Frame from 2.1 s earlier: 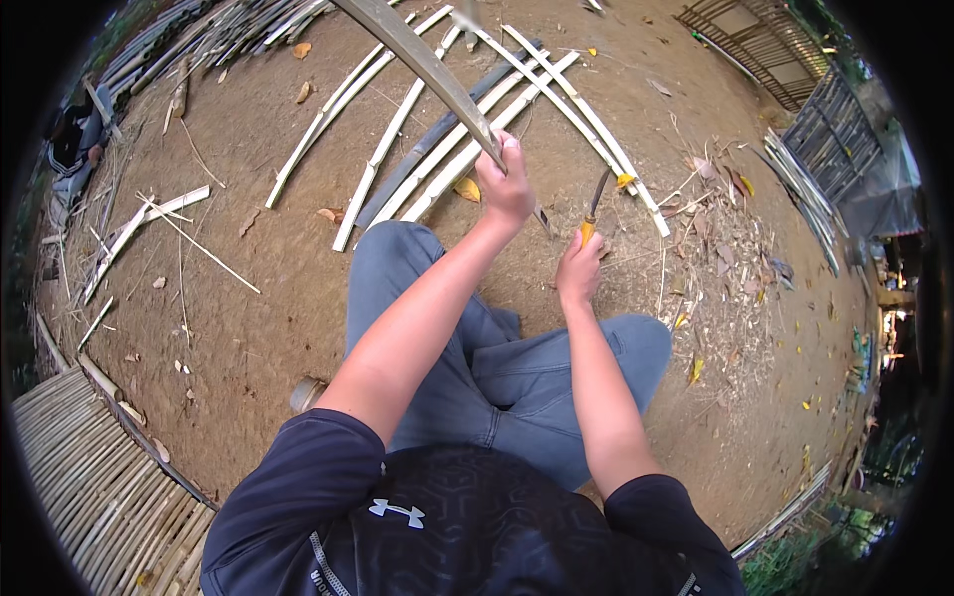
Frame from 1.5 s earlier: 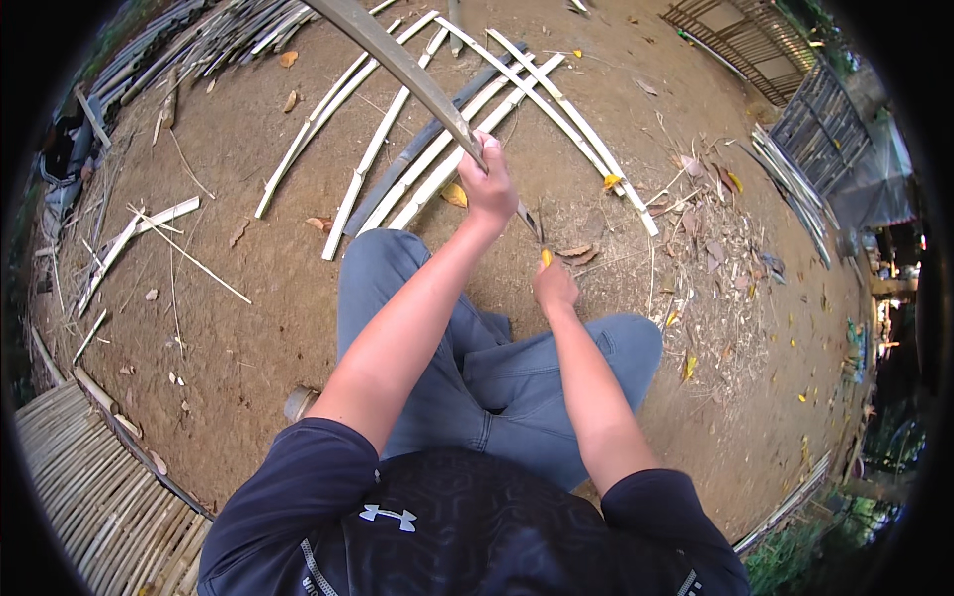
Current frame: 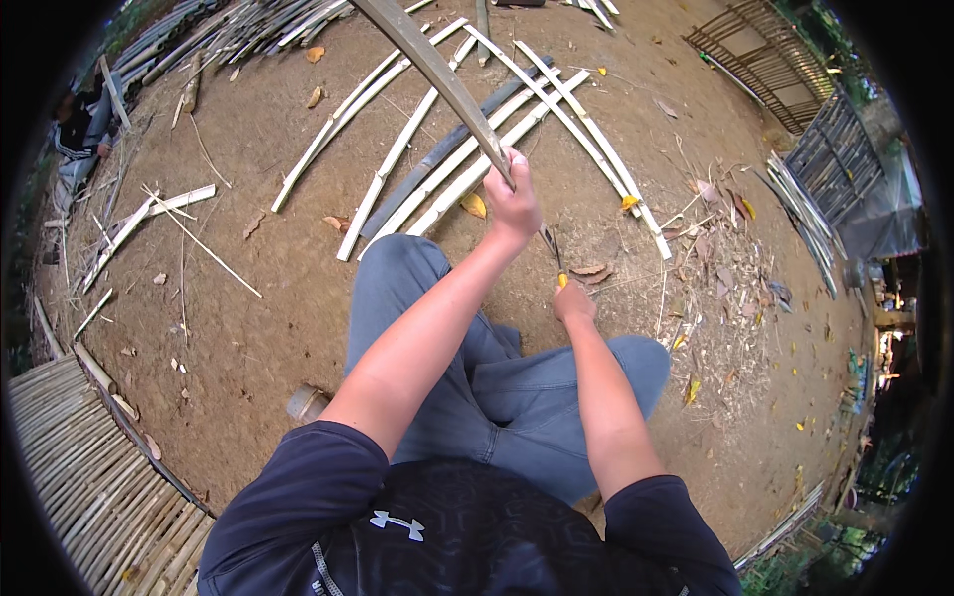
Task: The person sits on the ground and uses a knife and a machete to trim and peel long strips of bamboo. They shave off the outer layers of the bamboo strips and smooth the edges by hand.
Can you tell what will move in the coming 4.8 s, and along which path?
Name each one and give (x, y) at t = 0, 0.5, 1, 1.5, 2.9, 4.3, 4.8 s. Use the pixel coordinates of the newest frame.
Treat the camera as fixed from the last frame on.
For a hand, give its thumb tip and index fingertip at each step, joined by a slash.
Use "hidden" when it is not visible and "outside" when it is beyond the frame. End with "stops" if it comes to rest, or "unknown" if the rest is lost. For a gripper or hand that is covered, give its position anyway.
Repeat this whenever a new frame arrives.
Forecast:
long brown bamboo strip: (484, 136) (451, 143) (444, 146) (464, 141) (465, 149) (460, 150) (467, 142)
knife with yellow handle: (560, 273) (550, 241) (556, 231) (558, 273) (557, 252) (553, 237) (551, 269)
left hand: (519, 155)/(519, 172) (481, 159)/(486, 175) (477, 159)/(479, 176) (501, 153)/(503, 171) (507, 169)/(510, 187) (492, 165)/(492, 182) (503, 158)/(503, 176)
right hand: (557, 281)/(570, 284) (541, 261)/(556, 262) (544, 250)/(559, 251) (556, 278)/(570, 279) (547, 267)/(562, 272) (537, 263)/(551, 266) (546, 283)/(560, 285)

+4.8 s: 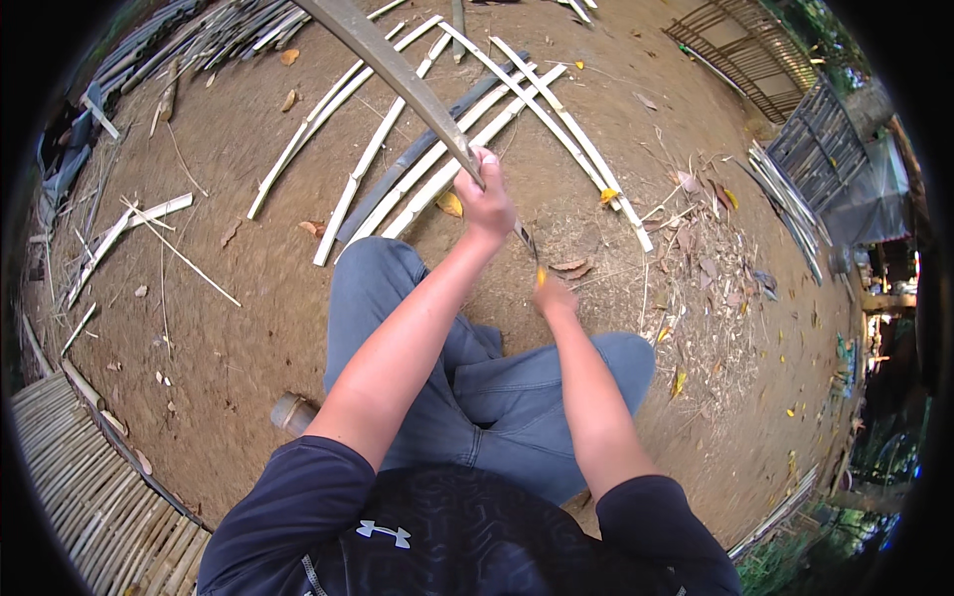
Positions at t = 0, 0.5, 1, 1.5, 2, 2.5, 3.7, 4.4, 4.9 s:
long brown bamboo strip: (455, 139) (464, 137) (441, 142) (440, 150) (415, 166) (405, 178) (426, 166) stops
knife with yellow handle: (540, 268) (539, 268) (544, 266) (536, 270) (542, 257) (530, 247) (541, 276) (540, 274) (534, 272)
left hand: (491, 155)/(490, 173) (499, 148)/(498, 165) (477, 156)/(483, 173) (484, 160)/(483, 177) (467, 169)/(465, 185) (455, 176)/(455, 193) (479, 175)/(478, 192) (481, 166)/(477, 183) (475, 167)/(471, 184)
right hand: (535, 282)/(549, 284) (535, 282)/(548, 285) (541, 284)/(552, 284) (532, 282)/(545, 288) (539, 266)/(547, 277) (525, 256)/(538, 260) (537, 280)/(547, 283) (538, 276)/(549, 279) (528, 282)/(539, 286)

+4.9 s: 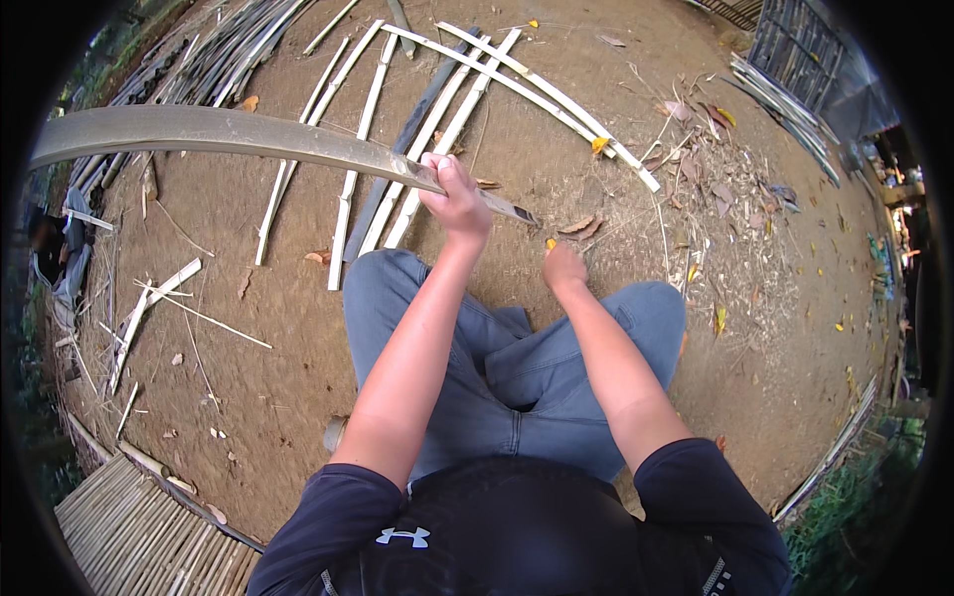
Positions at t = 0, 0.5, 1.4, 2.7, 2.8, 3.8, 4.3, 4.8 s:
long brown bamboo strip: (392, 165) (390, 205) (363, 191) (372, 198) (370, 194) (373, 198) (377, 203) (365, 195)
knife with yellow handle: (550, 241) (545, 236) (564, 233) (534, 245) stops
left hand: (447, 157)/(448, 174) (447, 179)/(452, 195) (421, 170)/(425, 184) (430, 174)/(432, 191) (430, 174)/(431, 190) (429, 174)/(433, 190) (437, 177)/(440, 194) (423, 176)/(426, 190)
right hand: (547, 252)/(560, 254) (550, 240)/(555, 252) (568, 239)/(575, 245) (536, 244)/(533, 259) stops

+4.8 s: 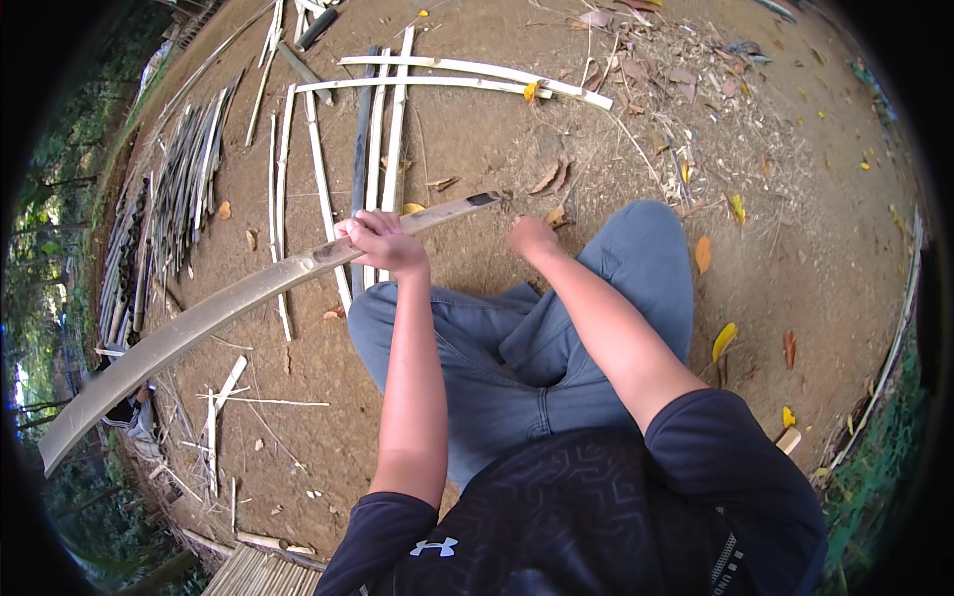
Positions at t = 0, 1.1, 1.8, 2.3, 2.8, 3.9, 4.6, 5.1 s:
long brown bamboo strip: (313, 262) (310, 274) (308, 261) (301, 279) (296, 278) (302, 270) stops
knife with yellow handle: (516, 218) (507, 215) (513, 211) (495, 221) (495, 221) (510, 214) (510, 212) (495, 218)
left hand: (352, 221)/(361, 231) (349, 231)/(363, 240) (349, 221)/(359, 235) (339, 237)/(352, 248) (334, 241)/(347, 252) (340, 232)/(350, 242) stops
right hand: (513, 220)/(520, 232) (504, 219)/(511, 236) (510, 216)/(515, 231) (499, 222)/(504, 241) (490, 223)/(499, 244) (503, 217)/(508, 234) (509, 216)/(516, 230) (503, 217)/(503, 234)

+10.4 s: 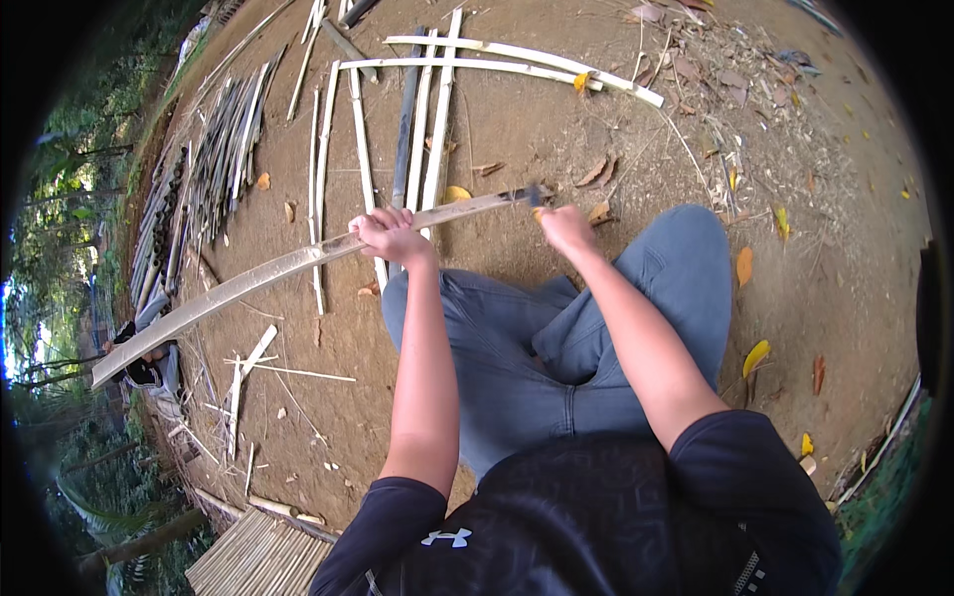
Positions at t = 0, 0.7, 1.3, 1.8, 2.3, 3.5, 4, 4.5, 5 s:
knife with yellow handle: (537, 209) (529, 212) (526, 215) (521, 214) (531, 214) (525, 212) (506, 217) (542, 213) (519, 225)
right hand: (538, 212)/(545, 236) (537, 214)/(547, 235) (540, 214)/(549, 238) (530, 219)/(539, 239) (530, 220)/(540, 242) (528, 213)/(538, 236) (514, 220)/(522, 245) (541, 224)/(557, 210) (541, 249)/(539, 231)

